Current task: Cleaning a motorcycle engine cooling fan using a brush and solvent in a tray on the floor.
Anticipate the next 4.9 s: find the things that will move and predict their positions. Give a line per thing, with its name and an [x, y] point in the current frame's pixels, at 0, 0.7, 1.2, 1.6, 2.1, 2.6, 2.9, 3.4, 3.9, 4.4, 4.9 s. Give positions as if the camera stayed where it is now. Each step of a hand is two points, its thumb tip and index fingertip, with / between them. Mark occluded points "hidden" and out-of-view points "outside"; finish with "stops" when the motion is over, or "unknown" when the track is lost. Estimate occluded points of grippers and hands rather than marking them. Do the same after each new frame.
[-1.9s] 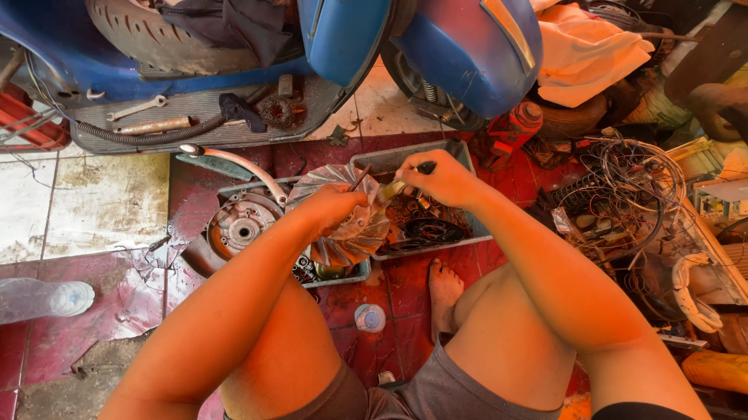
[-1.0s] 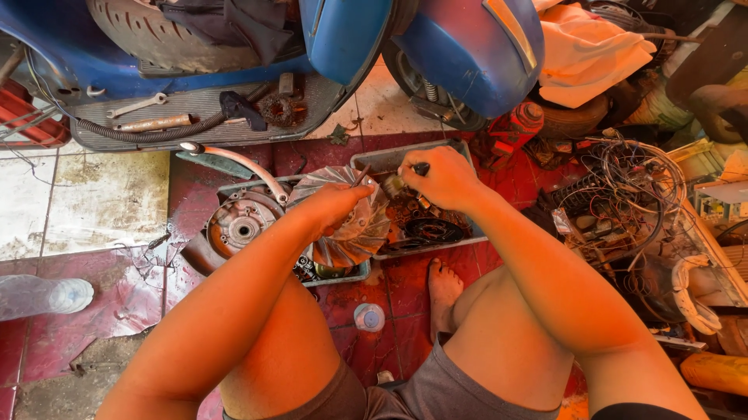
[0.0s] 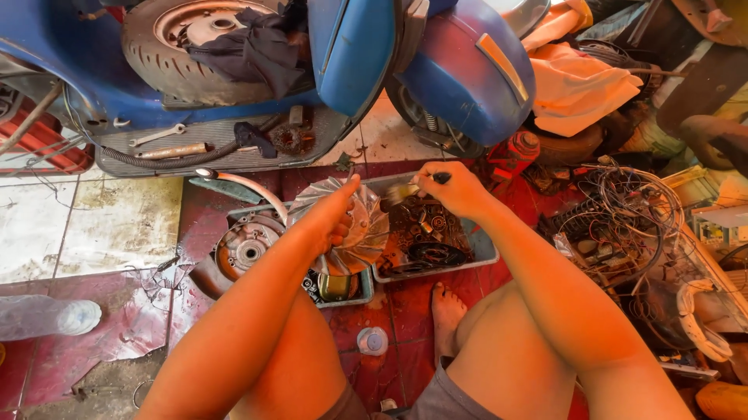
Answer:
round finned metal cooling fan: [339, 226] [338, 226] [334, 219] [322, 220] [323, 218] [324, 218] [323, 218] [324, 216] [329, 217] stops
small black-handled paintbrush: [420, 184] [405, 200] [395, 207] [377, 230] [385, 232] [371, 244] [363, 243] [350, 260] [348, 257] [351, 249] [360, 244]
left hand: [357, 175]/[348, 206] [360, 177]/[345, 203] [334, 166]/[330, 187] [322, 166]/[317, 186] [322, 166]/[318, 185] [326, 167]/[322, 184] [326, 167]/[322, 184] [331, 169]/[327, 185] [336, 171]/[336, 186] stops
right hand: [418, 179]/[416, 189] [399, 194]/[396, 206] [388, 205]/[385, 212] [375, 228]/[390, 237] [378, 228]/[390, 237] [368, 246]/[385, 254] [354, 247]/[361, 249] [342, 264]/[352, 265] [340, 259]/[355, 262] [342, 249]/[357, 256] [357, 246]/[375, 251]

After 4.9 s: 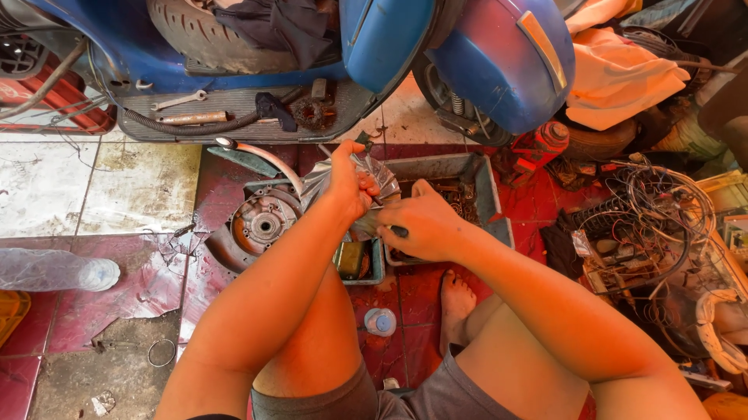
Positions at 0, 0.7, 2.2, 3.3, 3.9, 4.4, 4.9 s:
round finned metal cooling fan: [351, 197] [350, 197] [354, 202] [357, 220] [382, 254] [377, 252] [365, 258]
small black-handled paintbrush: [381, 225] [403, 210] [427, 177] [443, 196] [422, 213] [426, 215] [410, 204]
left hand: [364, 147]/[361, 163] [362, 147]/[357, 163] [369, 152]/[363, 166] [375, 220]/[370, 222] [375, 262]/[379, 259] [371, 262]/[376, 262] [355, 265]/[361, 265]
right hand: [378, 227]/[395, 233] [399, 208]/[400, 217] [425, 173]/[422, 180] [440, 193]/[439, 195] [419, 208]/[412, 216] [422, 214]/[419, 224] [410, 202]/[410, 212]

